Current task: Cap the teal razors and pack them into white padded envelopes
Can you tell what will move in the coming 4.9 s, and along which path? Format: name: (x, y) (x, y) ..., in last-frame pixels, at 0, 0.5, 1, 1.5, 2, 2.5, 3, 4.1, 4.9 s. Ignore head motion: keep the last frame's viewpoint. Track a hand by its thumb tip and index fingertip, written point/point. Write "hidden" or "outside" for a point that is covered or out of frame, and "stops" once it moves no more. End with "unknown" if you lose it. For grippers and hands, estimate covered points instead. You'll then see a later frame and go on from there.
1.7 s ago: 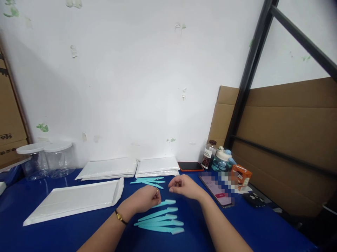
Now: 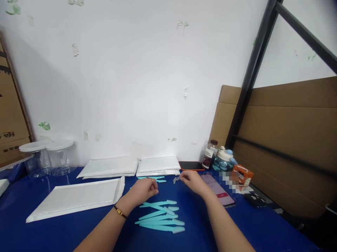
teal razor: hidden (152, 182) (159, 177) (163, 180) (162, 179) (158, 202) stops
teal razor: hidden hidden hidden hidden hidden (157, 181) (156, 187) (159, 191) (159, 191)
teal razor: (155, 178) (155, 178) (155, 178) (155, 178) (155, 178) (155, 178) (155, 178) (156, 178) (160, 184)
clear plastic razor cap: hidden hidden (179, 176) (175, 172) (172, 174) (171, 202) stops
left hand: (155, 191)/(155, 191) (144, 183)/(143, 184) (153, 180)/(154, 181) (157, 181)/(157, 183) (157, 181)/(157, 182) (155, 192)/(156, 193) (149, 185)/(150, 186) (152, 184)/(154, 179) (154, 186)/(158, 184)
right hand: (181, 180)/(180, 183) (186, 187)/(186, 186) (179, 179)/(180, 179) (176, 170)/(176, 172) (175, 171)/(174, 173) (182, 179)/(174, 177) (173, 188)/(171, 187) (184, 180)/(179, 178) (173, 184)/(167, 181)

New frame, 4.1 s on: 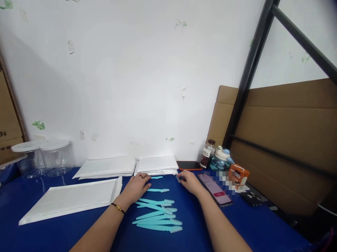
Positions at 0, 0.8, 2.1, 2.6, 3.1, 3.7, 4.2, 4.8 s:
white padded envelope: (74, 199) (74, 199) (74, 199) (74, 199) (74, 199) (77, 202) (76, 203) (123, 208)
bunch of teal razors: (158, 216) (158, 216) (166, 209) (165, 198) (162, 182) (181, 180) (180, 178) (157, 159)
teal razor: (154, 178) (158, 183) hidden hidden hidden hidden hidden hidden
left hand: (150, 184)/(152, 178) (152, 186)/(156, 184) (159, 226)/(159, 201) (157, 210)/(157, 202) (162, 193)/(161, 181) (98, 223)/(107, 176) (89, 213)/(101, 188) (141, 199)/(141, 177)
right hand: (182, 179)/(177, 177) (171, 184)/(165, 181) (175, 177)/(175, 172) (177, 170)/(170, 175) (175, 175)/(169, 165) (172, 176)/(169, 171) (172, 171)/(168, 175) (151, 149)/(143, 157)

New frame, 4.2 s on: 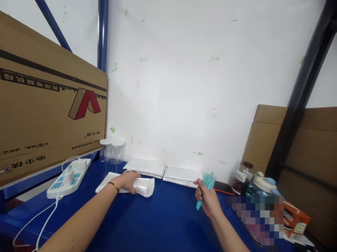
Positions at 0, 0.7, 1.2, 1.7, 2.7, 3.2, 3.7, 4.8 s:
white padded envelope: (126, 184) (161, 193) (160, 194) (160, 189) (184, 169) stops
white padded envelope: (145, 166) (145, 166) (145, 166) (145, 166) (145, 166) (144, 166) (148, 162) (168, 167)
bunch of teal razors: (206, 189) (187, 163) (179, 172) hidden hidden hidden hidden hidden
left hand: (134, 194)/(141, 179) (173, 192)/(173, 176) (170, 188)/(169, 173) (169, 197)/(157, 163) (151, 171)/(148, 168) (146, 174)/(142, 172) (141, 164)/(137, 165) (172, 156)/(169, 147)
right hand: (198, 180)/(195, 184) (184, 155)/(177, 160) (172, 160)/(170, 155) (172, 172)/(172, 160) (199, 171)/(199, 175) (162, 172)/(160, 166) (163, 158)/(160, 156) (191, 184)/(181, 184)

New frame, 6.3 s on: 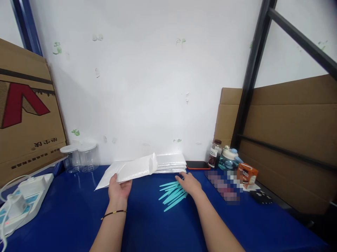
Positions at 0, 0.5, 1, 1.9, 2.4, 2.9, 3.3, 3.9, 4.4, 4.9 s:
white padded envelope: (128, 172) (124, 204) (105, 204) (106, 201) stops
teal razor: hidden hidden hidden hidden hidden (170, 181) (168, 169) (167, 178) hidden hidden
left hand: (120, 173)/(119, 169) (110, 196)/(106, 199) (80, 201)/(81, 196) (156, 178)/(155, 180) (158, 179)/(158, 175) (165, 182)/(166, 181) (168, 177)/(168, 181) (161, 176)/(162, 177) (155, 180)/(155, 177) (164, 184)/(165, 184)
right hand: (177, 175)/(180, 174) (181, 175)/(182, 178) (172, 181)/(175, 182) (185, 175)/(183, 175) (187, 182)/(180, 181) (180, 179)/(178, 179) (170, 169)/(168, 175) (169, 177)/(171, 180) (180, 177)/(179, 177) (175, 182)/(175, 181)

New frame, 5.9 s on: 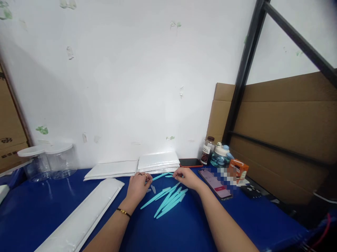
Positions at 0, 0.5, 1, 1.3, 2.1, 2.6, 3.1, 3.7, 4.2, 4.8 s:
teal razor: (162, 175) (176, 165) hidden hidden hidden hidden hidden hidden hidden hidden
teal razor: (154, 200) (154, 200) (154, 200) (159, 190) (156, 184) stops
left hand: (151, 180)/(152, 182) (157, 182)/(159, 176) (154, 187)/(152, 185) (156, 192)/(155, 193) (161, 190)/(161, 190) (150, 185)/(150, 191) (158, 195)/(156, 197) (153, 191)/(153, 195) (163, 196)/(162, 197) (160, 190)/(159, 185)
right hand: (177, 177)/(174, 178) (174, 166)/(171, 170) (167, 187)/(167, 184) (164, 190)/(165, 189) (174, 190)/(175, 189) (180, 177)/(179, 175) (175, 198)/(174, 192) (182, 180)/(181, 179) (176, 196)/(176, 192) (191, 199)/(188, 194)

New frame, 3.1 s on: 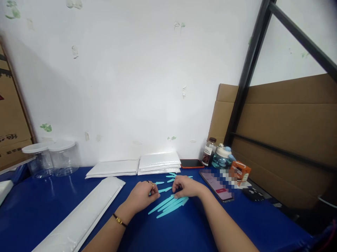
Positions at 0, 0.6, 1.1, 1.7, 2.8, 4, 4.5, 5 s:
teal razor: hidden hidden hidden hidden (166, 202) (169, 201) (171, 201) (165, 181)
left hand: (159, 195)/(157, 197) (153, 191)/(153, 194) (164, 196)/(163, 197) (160, 190)/(160, 185) (165, 203)/(162, 200) (160, 204)/(159, 200) (162, 204)/(161, 206) (161, 188)/(158, 191)
right hand: (176, 198)/(175, 192) (182, 180)/(182, 179) (176, 196)/(176, 193) (191, 200)/(188, 195) (180, 209)/(179, 202) (186, 189)/(185, 182) (180, 177)/(183, 181) (180, 167)/(179, 168)

